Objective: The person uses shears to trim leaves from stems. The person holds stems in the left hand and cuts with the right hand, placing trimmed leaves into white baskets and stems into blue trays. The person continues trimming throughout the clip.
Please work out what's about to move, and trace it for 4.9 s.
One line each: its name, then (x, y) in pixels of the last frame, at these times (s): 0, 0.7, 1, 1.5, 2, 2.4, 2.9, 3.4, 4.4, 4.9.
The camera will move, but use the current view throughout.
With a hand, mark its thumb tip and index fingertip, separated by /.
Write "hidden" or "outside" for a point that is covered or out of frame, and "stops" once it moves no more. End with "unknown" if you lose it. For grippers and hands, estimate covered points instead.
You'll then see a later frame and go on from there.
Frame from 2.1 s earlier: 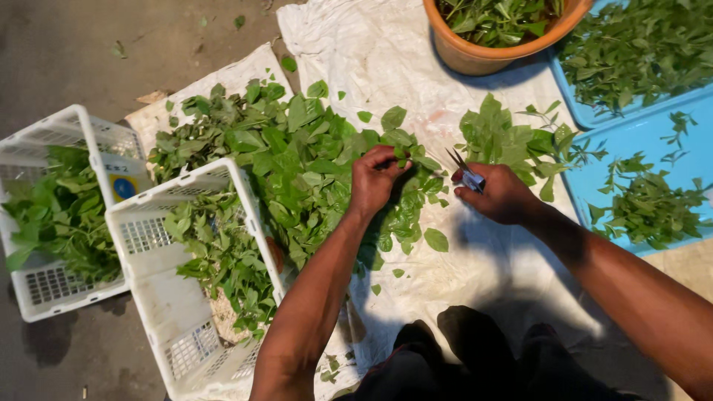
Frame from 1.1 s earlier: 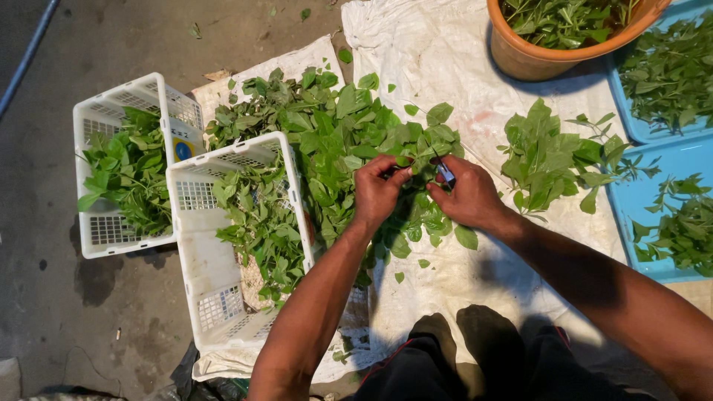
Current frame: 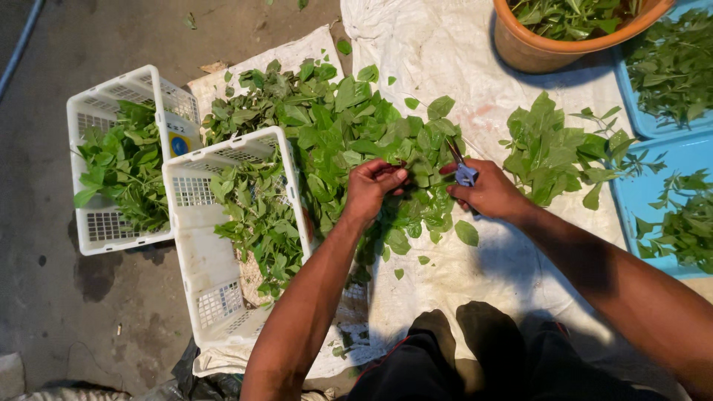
blue-handled shears: (463, 173) (514, 175) (526, 176) (493, 180) (492, 179) (493, 181) (542, 179) (657, 140) (534, 175) (549, 187)
leafy green sprig: (417, 172) (480, 172) (492, 173) (477, 168) (473, 167) (474, 168) (507, 181) (610, 135) hidden hidden
leafy green sprig: hidden hidden hidden hidden hidden hidden hidden hidden (496, 162) (505, 175)
left hand: (403, 173)/(401, 169) (476, 184)/(480, 172) (487, 173)/(491, 166) (475, 168)/(476, 160) (474, 169)/(475, 163) (473, 171)/(474, 166) (488, 203)/(487, 184) (503, 192)/(498, 191) (497, 190)/(495, 186) (502, 195)/(497, 189)
right hand: (448, 191)/(443, 179) (491, 180)/(491, 180) (505, 182)/(504, 179) (485, 194)/(492, 184) (482, 190)/(491, 184) (484, 195)/(491, 184) (521, 185)/(522, 185) (619, 136)/(623, 130) (514, 183)/(521, 170) (523, 191)/(520, 190)

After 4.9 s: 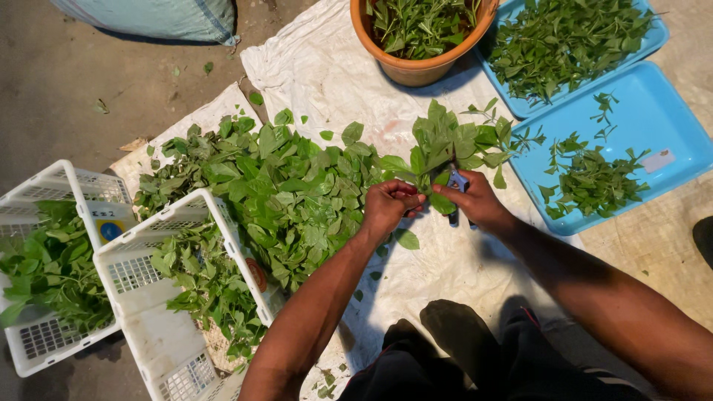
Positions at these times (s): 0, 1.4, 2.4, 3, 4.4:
blue-handled shears: (456, 179) (364, 187) (368, 193) (369, 195) (428, 177)
leafy green sprig: (419, 178) (332, 183) (331, 193) (343, 206) (405, 178)
left hand: (423, 196)/(419, 191) (348, 202)/(345, 199) (327, 214)/(324, 210) (336, 221)/(334, 218) (398, 217)/(400, 208)
right hand: (436, 189)/(434, 188) (359, 194)/(362, 183) (374, 206)/(374, 198) (379, 208)/(376, 198) (408, 188)/(413, 190)

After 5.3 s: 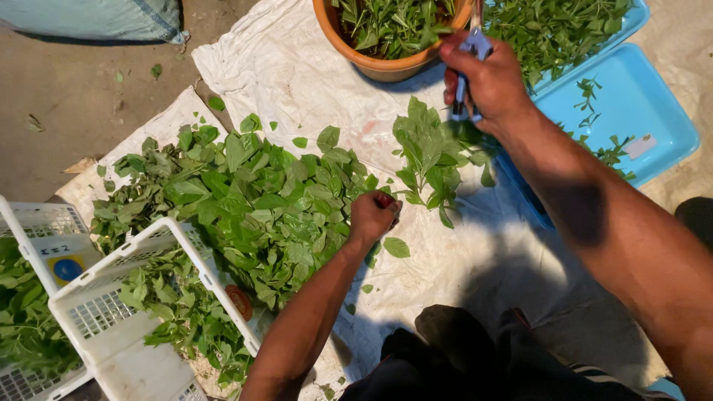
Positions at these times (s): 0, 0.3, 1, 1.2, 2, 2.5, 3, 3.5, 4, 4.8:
blue-handled shears: (475, 45) (445, 135) (457, 163) (461, 169) (445, 159) (398, 172) (376, 209) (342, 212) (348, 205) (348, 200)
large leafy green sprig: (423, 156) (419, 162) (422, 149) (423, 150) (413, 155) (370, 182) (313, 170) (315, 184) (311, 183) (315, 188)
left hand: (400, 203)/(396, 208) (419, 199)/(415, 202) (426, 186)/(419, 180) (425, 183)/(423, 182) (403, 190)/(404, 185) (374, 208)/(375, 197) (316, 200)/(311, 197) (314, 209)/(306, 204) (307, 210)/(304, 210) (309, 220)/(306, 220)
right hand: (445, 60)/(441, 55) (424, 148)/(425, 149) (435, 174)/(433, 163) (438, 178)/(437, 169) (416, 163)/(418, 166) (381, 185)/(379, 184) (379, 224)/(378, 219) (337, 223)/(336, 224) (348, 218)/(354, 205) (339, 206)/(350, 199)

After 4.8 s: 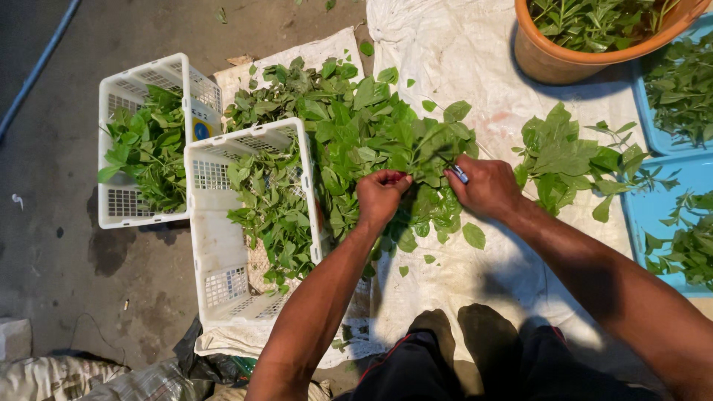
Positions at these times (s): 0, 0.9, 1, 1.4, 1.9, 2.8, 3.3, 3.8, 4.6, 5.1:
blue-handled shears: (457, 173) (449, 171) (446, 172) (444, 172) (449, 172) (449, 183) (498, 163) (541, 166) (518, 157) (470, 185)
large leafy green sprig: (426, 154) (416, 159) (417, 161) (418, 173) (421, 174) (427, 186) (471, 175) hidden hidden hidden
leafy green sprig: hidden hidden hidden hidden hidden hidden hidden (528, 185) (486, 166) (453, 151)
left hand: (408, 178)/(405, 178) (395, 179)/(390, 174) (398, 181)/(393, 176) (400, 186)/(397, 180) (405, 194)/(405, 188) (416, 192)/(417, 186) (460, 192)/(466, 189) (486, 209)/(484, 208) (482, 195)/(482, 193) (440, 171)/(436, 166)
right hand: (446, 175)/(458, 173) (455, 191)/(455, 179) (452, 191)/(452, 179) (449, 188)/(450, 182) (448, 186)/(451, 176) (447, 201)/(449, 191) (469, 167)/(472, 169) (521, 184)/(538, 182) (492, 166)/(497, 166) (464, 202)/(471, 197)

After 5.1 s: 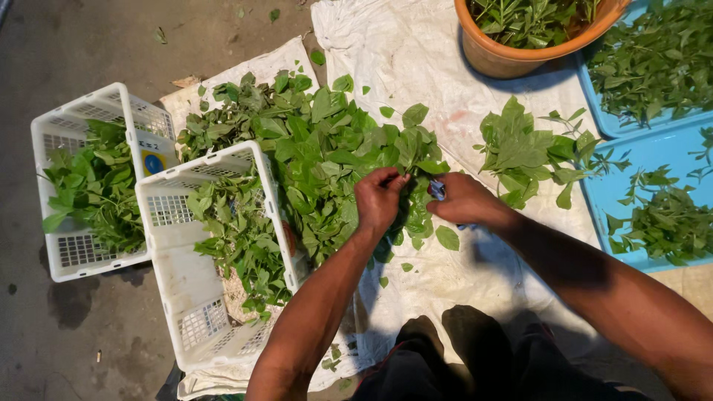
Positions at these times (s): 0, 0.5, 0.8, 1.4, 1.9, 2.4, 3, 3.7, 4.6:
blue-handled shears: (436, 188) (444, 169) (437, 168) (427, 170) (428, 187) (448, 177) (523, 150) (509, 178) (448, 186)
leafy green sprig: (414, 156) (411, 157) (414, 164) (407, 176) (412, 190) (425, 185) (507, 144) hidden hidden
leafy green sprig: hidden hidden hidden hidden hidden hidden (510, 201) (477, 180) (416, 179)
left hand: (405, 177)/(401, 173) (402, 185)/(403, 182) (407, 190)/(407, 186) (398, 196)/(397, 192) (403, 206)/(405, 200) (422, 199)/(423, 196) (449, 212)/(450, 206) (452, 199)/(453, 186) (401, 185)/(406, 176)
right hand: (432, 206)/(439, 200) (451, 188)/(447, 173) (449, 181)/(441, 165) (444, 170)/(442, 168) (441, 194)/(434, 187) (422, 189)/(424, 184) (507, 171)/(509, 159) (480, 188)/(483, 191) (450, 209)/(448, 192)

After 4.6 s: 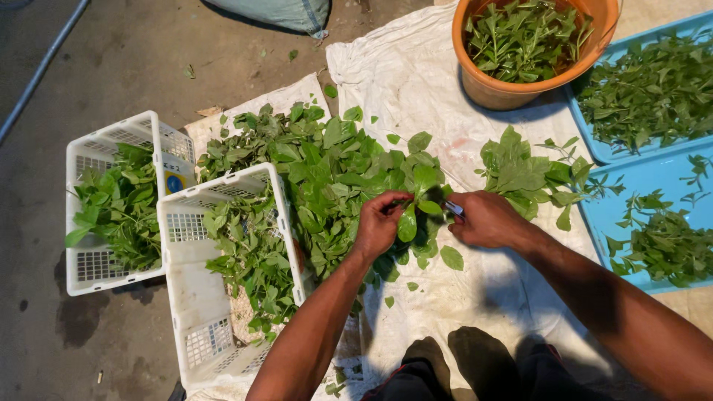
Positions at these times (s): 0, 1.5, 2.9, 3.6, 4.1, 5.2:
blue-handled shears: (451, 207) (436, 201) (492, 229) (653, 172) (597, 203) (591, 235)
leafy green sprig: (421, 200) (405, 189) (467, 228) (631, 160) hidden hidden
left hand: (406, 207)/(412, 198) (388, 201)/(384, 195) (466, 240)/(457, 232) (478, 198)/(476, 196) (478, 169)/(483, 168) (548, 248)/(548, 244)
right hand: (454, 228)/(451, 213) (437, 209)/(432, 192) (478, 240)/(482, 234) (620, 167)/(631, 155) (574, 207)/(578, 197) (560, 228)/(562, 230)

